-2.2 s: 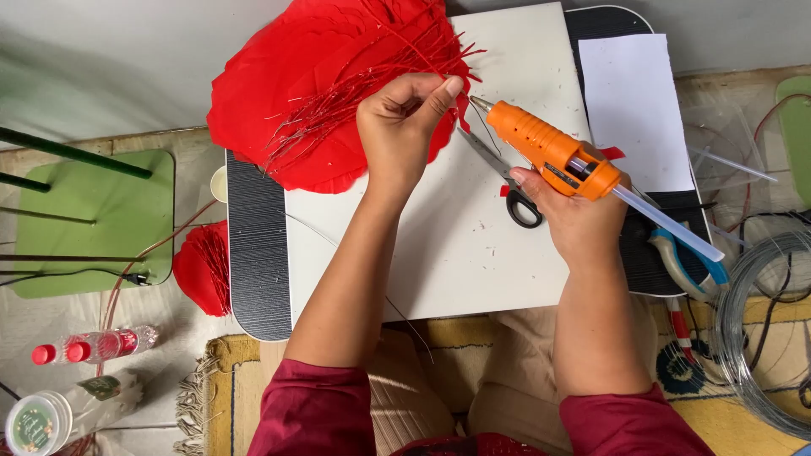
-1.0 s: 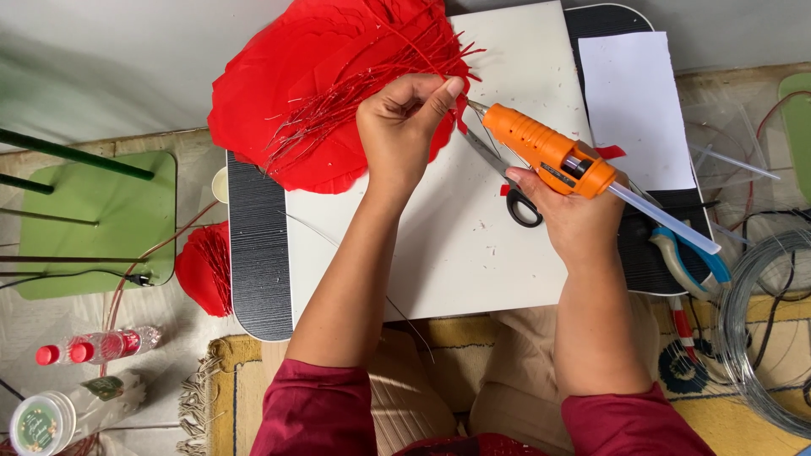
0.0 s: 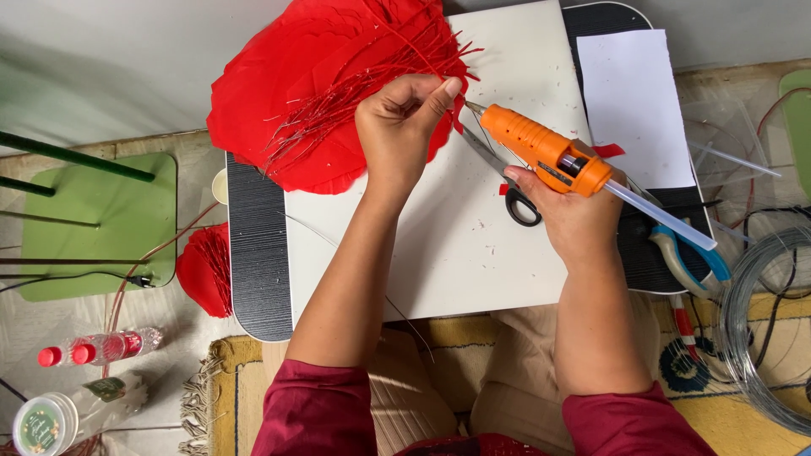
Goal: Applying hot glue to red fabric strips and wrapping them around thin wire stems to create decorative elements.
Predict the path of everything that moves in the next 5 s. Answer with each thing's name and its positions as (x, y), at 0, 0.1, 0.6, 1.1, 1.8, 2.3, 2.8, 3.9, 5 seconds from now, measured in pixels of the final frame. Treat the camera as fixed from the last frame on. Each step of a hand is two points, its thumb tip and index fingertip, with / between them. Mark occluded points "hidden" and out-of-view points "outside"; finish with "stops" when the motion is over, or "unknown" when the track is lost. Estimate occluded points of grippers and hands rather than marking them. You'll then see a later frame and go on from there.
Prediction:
orange hot glue gun: (542, 149) (542, 150) (541, 149) (539, 152) (538, 150) (543, 147) (539, 143) (608, 131) (621, 138)
wire stem wrapped in red fabric strip: (428, 65) (427, 63) (428, 64) (425, 64) (424, 66) (423, 65) (420, 64) (403, 51) (435, 67)
left hand: (456, 85)/(450, 93) (454, 83)/(448, 94) (454, 84)/(449, 94) (450, 82)/(445, 91) (450, 83)/(446, 94) (449, 84)/(445, 92) (447, 82)/(442, 89) (446, 74)/(441, 84) (486, 100)/(481, 109)
right hand: (507, 171)/(537, 163) (508, 171)/(539, 167) (508, 168)/(542, 169) (511, 172)/(541, 164) (510, 171)/(537, 152) (513, 169)/(544, 166) (517, 165)/(554, 170) (615, 180)/(663, 123) (481, 160)/(508, 154)

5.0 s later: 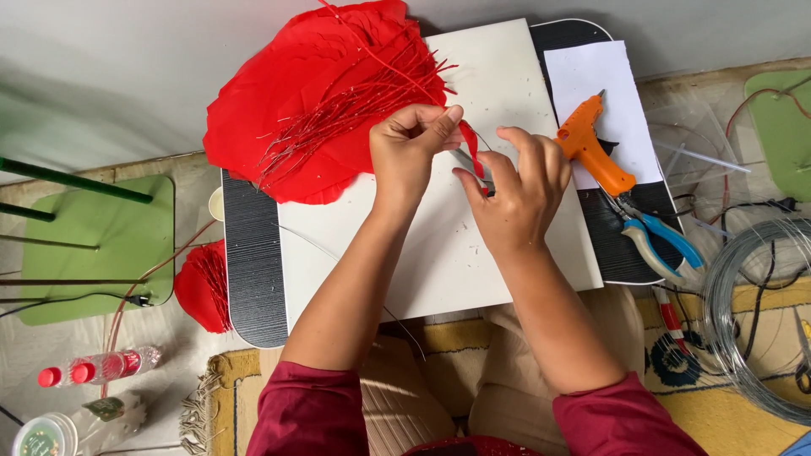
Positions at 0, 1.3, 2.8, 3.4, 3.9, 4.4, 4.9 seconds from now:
wire stem wrapped in red fabric strip: (412, 81) (445, 96) (430, 86) (435, 95) (378, 102) (392, 119) (376, 122)
left hand: (458, 108)/(455, 117) (464, 134)/(465, 141) (474, 126)/(469, 129) (452, 109)/(450, 107) (367, 81)/(373, 83) (344, 72)/(369, 69) (338, 79)/(332, 82)
right hand: (459, 164)/(482, 157) (480, 176)/(493, 160) (486, 160)/(488, 162) (486, 159)/(486, 169) (449, 183)/(450, 190) (476, 173)/(480, 179) (458, 190)/(467, 194)

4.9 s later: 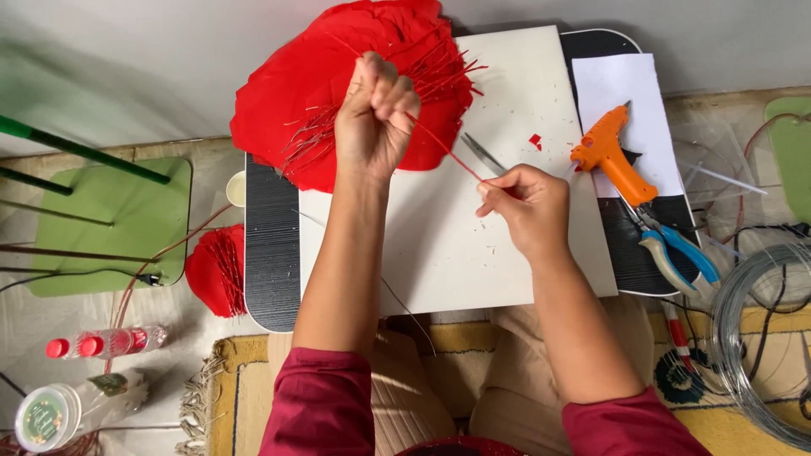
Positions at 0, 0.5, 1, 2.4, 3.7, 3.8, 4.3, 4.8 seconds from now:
orange hot glue gun: (606, 147) (606, 147) (606, 147) (606, 147) (651, 109) (691, 105) (557, 152) (550, 147)
wire stem wrapped in red fabric strip: (408, 114) (404, 117) (488, 94) (474, 80) (412, 71) (410, 69) (412, 70) (416, 66)
left hand: (375, 69)/(370, 71) (350, 64)/(365, 65) (509, 140)/(511, 139) (516, 143)/(512, 151) (453, 95)/(455, 106) (452, 93)/(454, 103) (456, 89)/(457, 93) (458, 92)/(459, 100)
right hand: (481, 188)/(490, 192) (479, 190)/(488, 195) (506, 162)/(511, 170) (508, 159)/(515, 163) (635, 159)/(659, 127) (659, 140)/(672, 115) (547, 176)/(531, 179) (535, 169)/(529, 180)

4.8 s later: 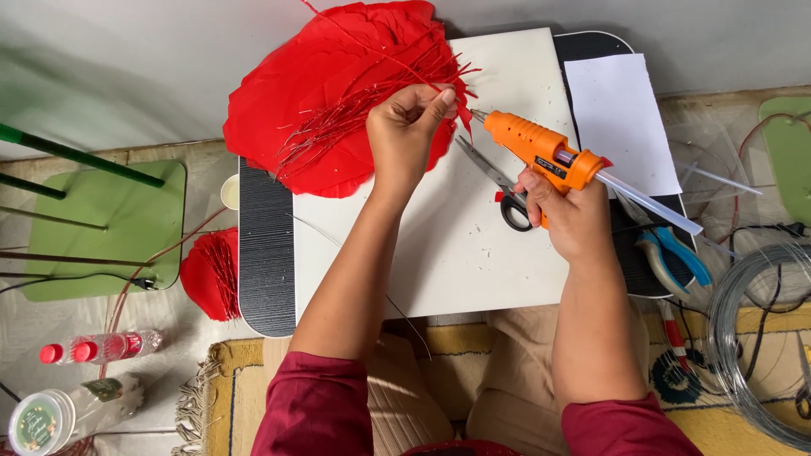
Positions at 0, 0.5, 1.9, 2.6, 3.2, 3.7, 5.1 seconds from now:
right hand: (528, 171)/(522, 183) (527, 170)/(523, 181) (519, 166)/(520, 181) (519, 167)/(518, 176) (524, 167)/(523, 172) (522, 170)/(523, 173) (531, 167)/(539, 171)

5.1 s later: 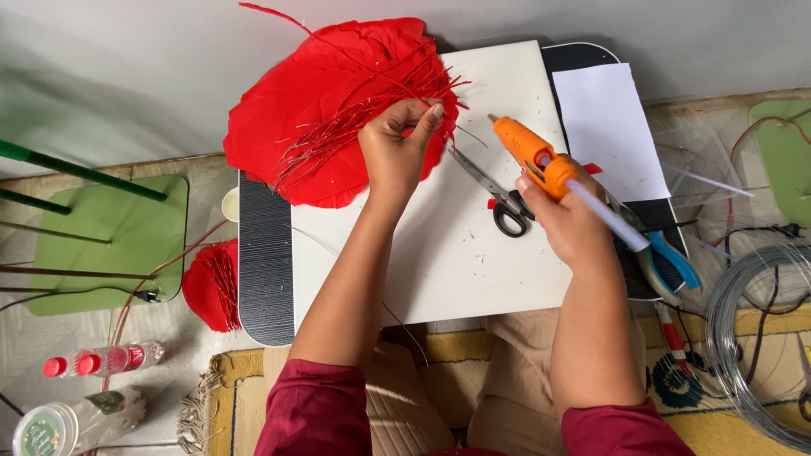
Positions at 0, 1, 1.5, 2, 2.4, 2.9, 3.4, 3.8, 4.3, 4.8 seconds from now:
orange hot glue gun: (535, 157) (583, 149) (589, 161) stops
wire stem wrapped in red fabric strip: (387, 77) (393, 88) (420, 96) (440, 97) (434, 93) (415, 102) (433, 121) (427, 111) (436, 120) (401, 138)
left hand: (440, 108)/(438, 113) (447, 108)/(443, 116) (466, 119)/(467, 126) (478, 131)/(487, 137) (472, 128)/(482, 137) (467, 128)/(471, 126) (451, 126)/(461, 116) (374, 85)/(372, 89) (463, 125)/(477, 116) (363, 106)/(382, 87)
right hand: (521, 174)/(530, 179) (565, 156)/(572, 157) (495, 171)/(501, 169) (521, 167)/(522, 178) (523, 162)/(527, 173) (524, 165)/(521, 174) (517, 169)/(513, 183) (504, 173)/(503, 184) (507, 174)/(510, 181) (490, 179)/(486, 186)

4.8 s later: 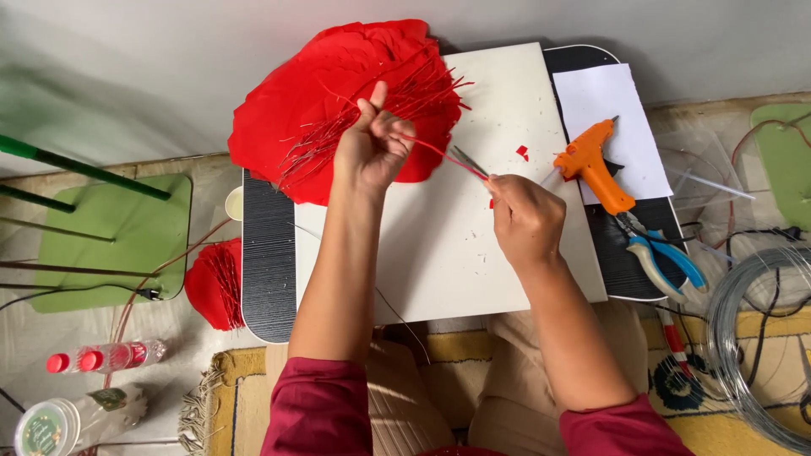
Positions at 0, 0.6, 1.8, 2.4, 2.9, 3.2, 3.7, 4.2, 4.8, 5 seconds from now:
wire stem wrapped in red fabric strip: (403, 136) (469, 88) (438, 105) (428, 95) (456, 113) (475, 108) (481, 112) (469, 121) (408, 112) (465, 104)
left hand: (366, 105)/(384, 86) (476, 128)/(473, 117) (469, 124)/(472, 125) (445, 114)/(454, 125) (463, 115)/(476, 123) (507, 156)/(498, 138) (507, 153)/(510, 141) (477, 130)/(494, 121) (397, 103)/(409, 102) (465, 120)/(470, 117)
right hand: (491, 176)/(487, 183) (527, 160)/(516, 172) (497, 171)/(496, 177) (470, 189)/(472, 202) (512, 177)/(518, 185) (531, 172)/(534, 180) (542, 166)/(545, 174) (523, 173)/(530, 184) (491, 189)/(496, 197) (510, 176)/(512, 185)

